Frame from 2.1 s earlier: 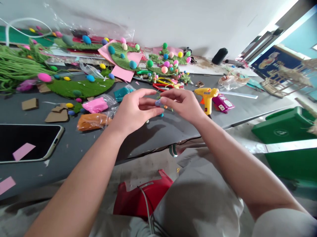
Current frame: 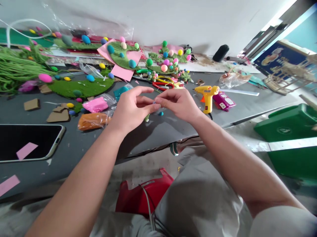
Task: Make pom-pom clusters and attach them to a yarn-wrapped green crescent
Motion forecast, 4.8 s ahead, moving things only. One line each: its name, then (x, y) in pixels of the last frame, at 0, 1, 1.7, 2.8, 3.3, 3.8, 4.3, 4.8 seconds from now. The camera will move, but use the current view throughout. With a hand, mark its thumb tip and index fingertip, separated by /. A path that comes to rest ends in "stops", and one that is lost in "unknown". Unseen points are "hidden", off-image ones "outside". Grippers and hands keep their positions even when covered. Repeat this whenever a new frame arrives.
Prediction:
small lavender ball: (155, 103) (152, 99) (155, 93) (155, 99) (160, 108) (164, 115) (169, 123) hidden
left hand: (165, 107)/(155, 92) (155, 102)/(154, 95) (150, 102)/(152, 90) (155, 103)/(153, 102) (149, 99)/(153, 95) (147, 90)/(146, 93) (146, 87)/(146, 87) (147, 89)/(147, 88)
right hand: (155, 100)/(157, 103) (161, 96)/(164, 101) (159, 89)/(160, 89) (155, 98)/(161, 99) (161, 92)/(163, 94) (157, 101)/(158, 101) (174, 113)/(172, 114) (179, 131)/(172, 127)

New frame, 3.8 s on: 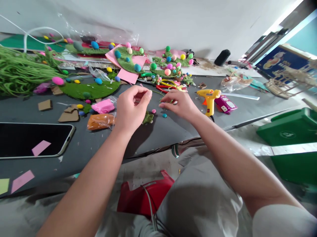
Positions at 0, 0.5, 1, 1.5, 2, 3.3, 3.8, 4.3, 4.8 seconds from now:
small lavender ball: (168, 117) (172, 124) hidden hidden hidden hidden hidden hidden hidden
right hand: (161, 104)/(162, 104) (178, 114)/(175, 116) (182, 132)/(175, 128) (176, 121)/(172, 120) (174, 118)/(168, 115) (175, 129)/(167, 117) (173, 135)/(165, 122) (169, 136)/(161, 122) (176, 136)/(168, 127)

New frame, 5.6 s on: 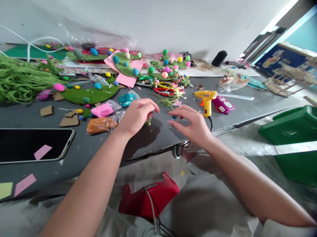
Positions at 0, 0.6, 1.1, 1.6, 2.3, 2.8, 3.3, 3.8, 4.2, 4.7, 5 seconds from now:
small lavender ball: hidden (143, 112) (131, 108) (128, 113) (162, 114) (163, 114) hidden hidden hidden hidden hidden
small teal ball: (174, 117) (156, 134) (136, 152) (140, 148) (158, 114) (158, 113) stops
left hand: (154, 108)/(158, 113) (142, 115)/(143, 111) (133, 106)/(129, 104) (133, 95)/(130, 104) (163, 108)/(153, 121) (164, 113)/(157, 121) (161, 107)/(155, 118) (161, 108)/(156, 117) (163, 109)/(156, 119) stops
right hand: (171, 121)/(169, 116) (149, 111)/(153, 110) (137, 161)/(135, 139) (138, 153)/(142, 147) (157, 121)/(159, 114) (160, 118)/(160, 115) (165, 111)/(170, 115) (163, 113)/(164, 111) (162, 113)/(164, 110) (163, 112)/(161, 110) (167, 105)/(164, 110)

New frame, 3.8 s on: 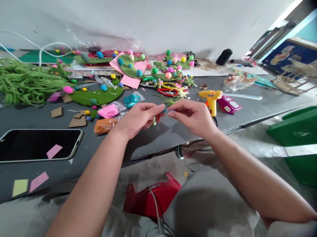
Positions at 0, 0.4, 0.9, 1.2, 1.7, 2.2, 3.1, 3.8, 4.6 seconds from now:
small teal ball: (164, 111) (166, 111) (165, 113) (165, 112) (165, 111) (163, 110) (160, 108) (158, 107) hidden
left hand: (166, 109)/(161, 117) (168, 109)/(160, 119) (168, 109)/(161, 120) (168, 109)/(160, 120) (168, 111)/(164, 117) (165, 108)/(162, 112) (165, 106)/(164, 106) (160, 100)/(158, 107) (127, 80)/(130, 90)
right hand: (168, 114)/(169, 112) (167, 114)/(168, 111) (168, 113)/(165, 111) (172, 106)/(169, 110) (172, 110)/(165, 108) (167, 123)/(159, 106) (171, 110)/(172, 118) (167, 115)/(171, 120) (159, 112)/(159, 112)

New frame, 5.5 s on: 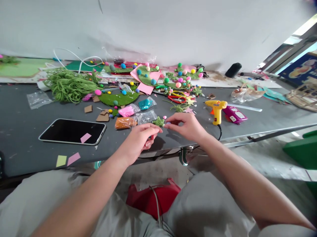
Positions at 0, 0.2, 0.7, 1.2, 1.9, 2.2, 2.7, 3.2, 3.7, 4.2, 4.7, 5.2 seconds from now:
yellow hot glue gun: (217, 108) (217, 108) (217, 108) (206, 113) (191, 121) (189, 122) (186, 122) (186, 122) (202, 117) (214, 105) (212, 107) (212, 108)
small lavender ball: hidden hidden hidden (153, 122) (158, 124) (160, 124) (160, 125) (160, 125) (160, 125) (164, 124) stops
small teal ball: hidden hidden hidden (139, 125) (146, 127) (148, 128) hidden hidden hidden hidden hidden hidden
left hand: (160, 130)/(161, 133) (162, 130)/(163, 133) (169, 126)/(166, 131) (157, 125)/(153, 125) (160, 127)/(156, 124) (161, 127)/(158, 125) (160, 127)/(158, 125) (161, 127)/(158, 125) (161, 127)/(158, 125) (163, 126)/(162, 123) (161, 127)/(163, 121) (160, 128)/(162, 121)
right hand: (166, 124)/(166, 124) (167, 122)/(163, 119) (163, 134)/(162, 124) unknown

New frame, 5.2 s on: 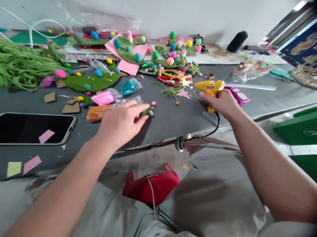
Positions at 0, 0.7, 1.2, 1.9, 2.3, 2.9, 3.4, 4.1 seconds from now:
yellow hot glue gun: (211, 88) (211, 88) (195, 100) (181, 109) (181, 110) (215, 87) (212, 91) (212, 91)
small orange ball: (177, 103) (177, 103) (177, 103) (177, 103) (177, 103) (177, 103) (177, 103) (160, 112)
left hand: (146, 117)/(149, 108) (146, 118)/(149, 108) (140, 114)/(145, 109) stops
right hand: (200, 95)/(206, 99) (201, 95)/(206, 99) (187, 107)/(189, 116) (173, 118)/(176, 120) (173, 118)/(174, 118) (203, 94)/(210, 101) (207, 110)/(223, 116) (161, 112)/(159, 111)

